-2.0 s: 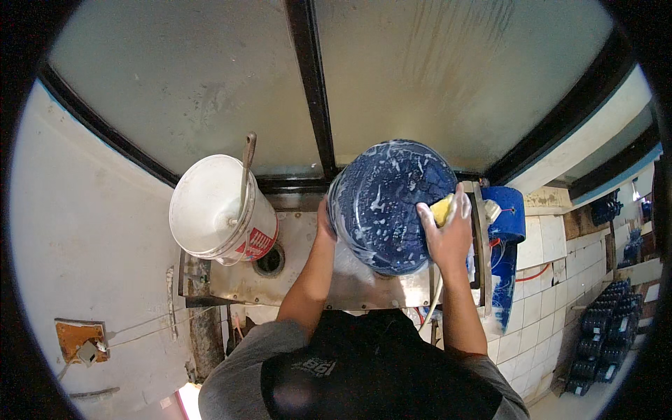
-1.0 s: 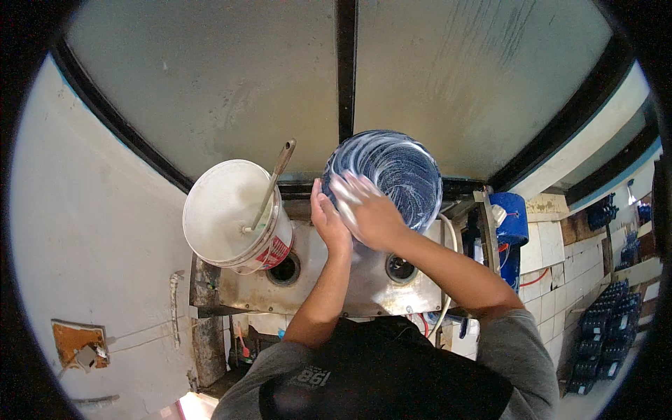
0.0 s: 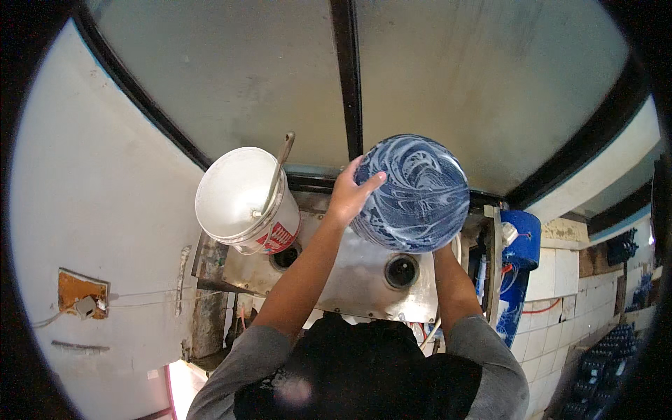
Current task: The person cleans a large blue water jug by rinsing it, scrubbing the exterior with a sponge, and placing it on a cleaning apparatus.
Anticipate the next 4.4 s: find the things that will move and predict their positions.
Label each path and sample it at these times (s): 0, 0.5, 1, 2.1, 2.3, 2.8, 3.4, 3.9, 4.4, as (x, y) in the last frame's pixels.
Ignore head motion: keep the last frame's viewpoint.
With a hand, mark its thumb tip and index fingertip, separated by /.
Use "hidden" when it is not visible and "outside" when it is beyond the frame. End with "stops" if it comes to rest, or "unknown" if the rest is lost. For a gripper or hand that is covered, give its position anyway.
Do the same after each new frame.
large blue water jug: (410, 194) (372, 235) (360, 239) (360, 219) (362, 216) (363, 220) (366, 239) (332, 236) (337, 231)
yellow sponge: (368, 202) (344, 197) (321, 192) hidden hidden hidden hidden hidden hidden
cream rubber hose: (459, 252) (459, 252) (459, 252) (438, 280) (448, 272) (497, 287) (491, 274) (445, 270) (466, 269)
left hand: (384, 174)/(368, 159) (313, 202)/(312, 191) (339, 232)/(325, 216) (412, 217)/(397, 184) (420, 217)/(410, 182) (438, 232)/(441, 218) (416, 235)/(416, 208) (366, 212)/(357, 190) (373, 202)/(365, 180)
right hand: (442, 206)/(430, 201) (447, 224)/(432, 220) (326, 198)/(322, 166) (439, 258)/(449, 258) (448, 270)/(452, 274) (507, 309)/(509, 295) (495, 317)/(490, 297) (416, 314)/(419, 289) (431, 334)/(452, 316)

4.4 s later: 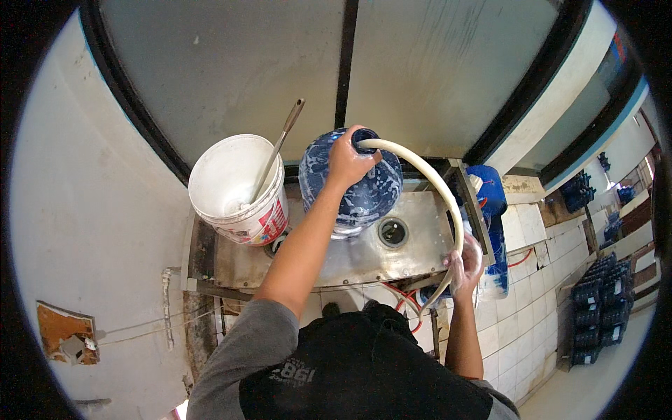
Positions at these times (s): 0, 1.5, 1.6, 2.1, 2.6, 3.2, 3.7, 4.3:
large blue water jug: (351, 185) (363, 176) (368, 173) (378, 170) (376, 215) (456, 368) (438, 392) (480, 305)
cream rubber hose: (454, 208) (474, 219) (494, 200) (416, 237) (404, 229) stops
left hand: (378, 153)/(369, 137) (392, 147)/(383, 131) (394, 139)/(384, 125) (381, 154)/(373, 138) (345, 155)/(327, 114) (475, 293)/(470, 293) (461, 336)/(448, 328) (513, 274)/(507, 263)
right hand: (455, 250)/(463, 233) (487, 259)/(493, 243) (506, 255)/(511, 239) (432, 220)/(431, 220) (429, 224)/(416, 223) (462, 404)/(453, 395) outside/(433, 412) (466, 345)/(454, 335)

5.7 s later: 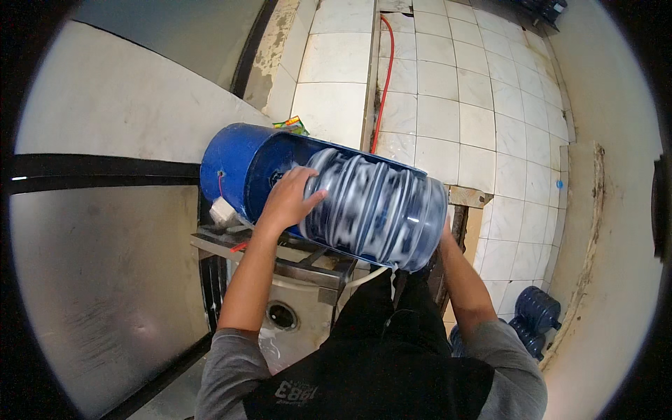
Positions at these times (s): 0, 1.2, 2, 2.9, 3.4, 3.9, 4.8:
large blue water jug: (368, 208) (371, 208) (374, 204) (380, 200) (381, 204) (388, 207) (463, 221)
left hand: (324, 191)/(316, 175) (239, 205)/(235, 196) (226, 223)/(223, 213) (221, 226)/(215, 220) (224, 222)/(220, 221) (294, 196)/(285, 189) (415, 187)/(391, 190)
right hand: (438, 206)/(421, 203) (445, 188)/(431, 183) (347, 207)/(370, 176) (317, 216)/(314, 186) (318, 183)/(326, 161) (394, 219)/(392, 192) (526, 215)/(510, 212)

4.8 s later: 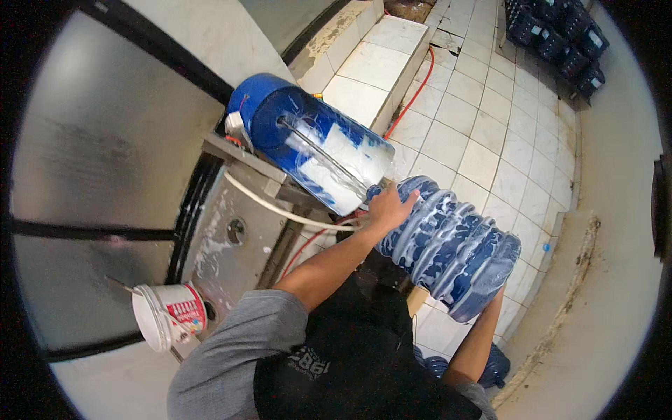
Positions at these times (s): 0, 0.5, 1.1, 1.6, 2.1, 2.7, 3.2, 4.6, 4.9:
large blue water jug: (445, 247) (432, 238) (223, 218) (221, 189) (213, 236) (205, 235) (190, 260) (192, 249) (189, 246)
cream rubber hose: (286, 214) (286, 214) (286, 214) (286, 214) (286, 214) (286, 214) (286, 214) (286, 214) (301, 216)
left hand: (417, 193)/(391, 189) (334, 210)/(352, 212) (195, 257)/(209, 241) (208, 240)/(221, 229) (140, 280)/(153, 270) (162, 183)/(160, 199) (220, 354)/(218, 355) (162, 259)/(144, 258) (161, 257)/(143, 256)
right hand: (508, 258)/(493, 251) (523, 260)/(513, 219) (248, 146)/(226, 148) (182, 161)/(185, 157) (237, 120)/(249, 113) (283, 132)/(289, 143) (283, 129)/(291, 141) (241, 139)/(240, 124) (247, 185)/(256, 179)

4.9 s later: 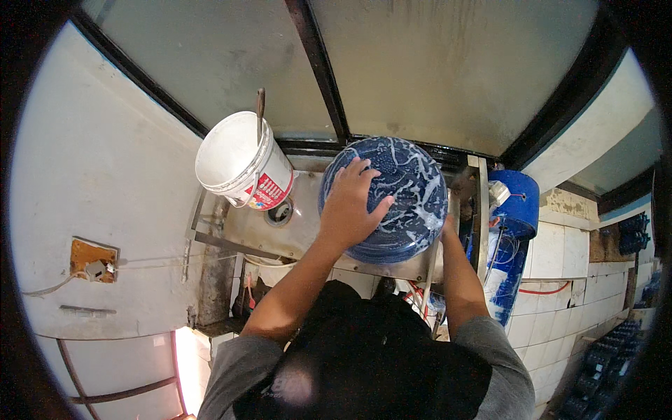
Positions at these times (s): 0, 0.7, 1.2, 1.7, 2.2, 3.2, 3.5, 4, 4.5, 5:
large blue water jug: (383, 199) (396, 199) (402, 200) (386, 200) (382, 205) (403, 197) (406, 200) (398, 196) (402, 194) (405, 195)
cream rubber hose: (429, 273) (498, 281) (502, 353) (487, 341) (436, 347) (352, 323) (362, 321) (362, 306) (382, 306) (384, 310)
left hand: (388, 199)/(376, 172) (408, 229)/(403, 174) (433, 247)/(431, 186) (433, 247)/(438, 198) (412, 236)/(408, 225) (404, 236)/(404, 212) (415, 245)/(417, 216) (409, 230)/(402, 209) (419, 231)/(416, 205) (423, 242)/(416, 217)
right hand: (433, 210)/(438, 214) (487, 334)/(508, 308) (454, 419)/(486, 395) (479, 387)/(496, 362) (466, 330)/(454, 304) (375, 203)/(382, 168) (392, 219)/(393, 181) (393, 212)/(394, 170) (400, 181)/(408, 147) (394, 170)/(412, 140)

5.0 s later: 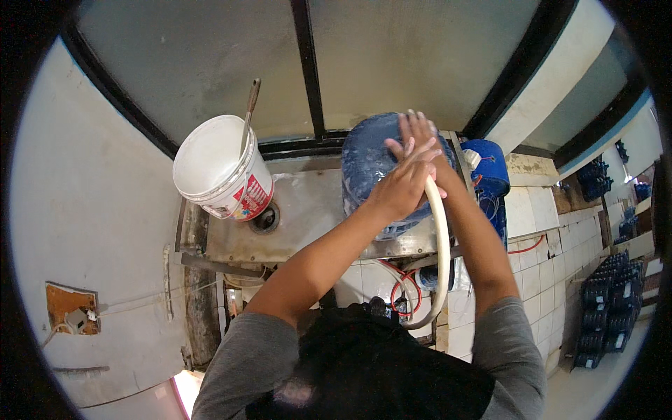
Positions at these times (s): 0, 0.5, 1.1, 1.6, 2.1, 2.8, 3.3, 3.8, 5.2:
cream rubber hose: (443, 247) (434, 246) (432, 252) (439, 261) (445, 263) (437, 249) (435, 246) (438, 240) (510, 223)
left hand: (442, 193)/(434, 170) (436, 193)/(424, 173) (439, 202)/(426, 184) (450, 210)/(442, 190) (454, 214)/(446, 190) (443, 198)/(430, 182) (440, 196)/(427, 180) (430, 182)/(418, 168) (437, 152)/(425, 122)
right hand: (389, 147)/(399, 119) (372, 153)/(377, 132) (373, 148)/(387, 116) (424, 161)/(434, 133) (393, 157)/(408, 127) (376, 164)/(370, 136) (400, 148)/(396, 122) (399, 190)/(389, 164) (493, 216)/(488, 198)

